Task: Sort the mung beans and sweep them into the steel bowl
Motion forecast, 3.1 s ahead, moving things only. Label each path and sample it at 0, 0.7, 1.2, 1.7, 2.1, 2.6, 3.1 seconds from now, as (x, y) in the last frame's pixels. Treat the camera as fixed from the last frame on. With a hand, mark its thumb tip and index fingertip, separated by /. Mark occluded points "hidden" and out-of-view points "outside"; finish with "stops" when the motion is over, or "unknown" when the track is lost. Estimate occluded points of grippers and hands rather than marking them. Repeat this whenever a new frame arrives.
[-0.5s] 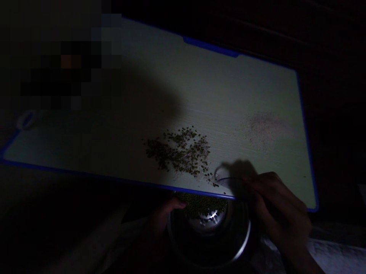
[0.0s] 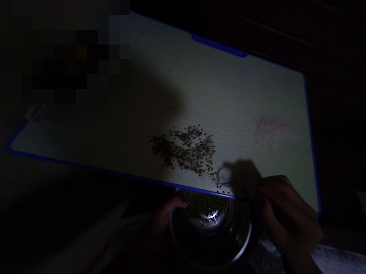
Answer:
metal spoon: (234, 181) (234, 181) (232, 183) (229, 186) (231, 179) (232, 175) (239, 166)
small cluster of mung beans: (220, 187) (220, 189) (220, 190) (218, 195) hidden hidden hidden
left hand: (186, 200)/(189, 193) (187, 202)/(189, 199) (187, 201)/(188, 195) (187, 201)/(189, 195) (188, 202)/(189, 194) (187, 201)/(186, 199) (185, 202)/(187, 200)
right hand: (258, 199)/(253, 188) (254, 198)/(249, 188) (252, 198)/(246, 188) (253, 202)/(245, 191) (253, 202)/(247, 189) (253, 201)/(248, 188) (259, 190)/(255, 175)

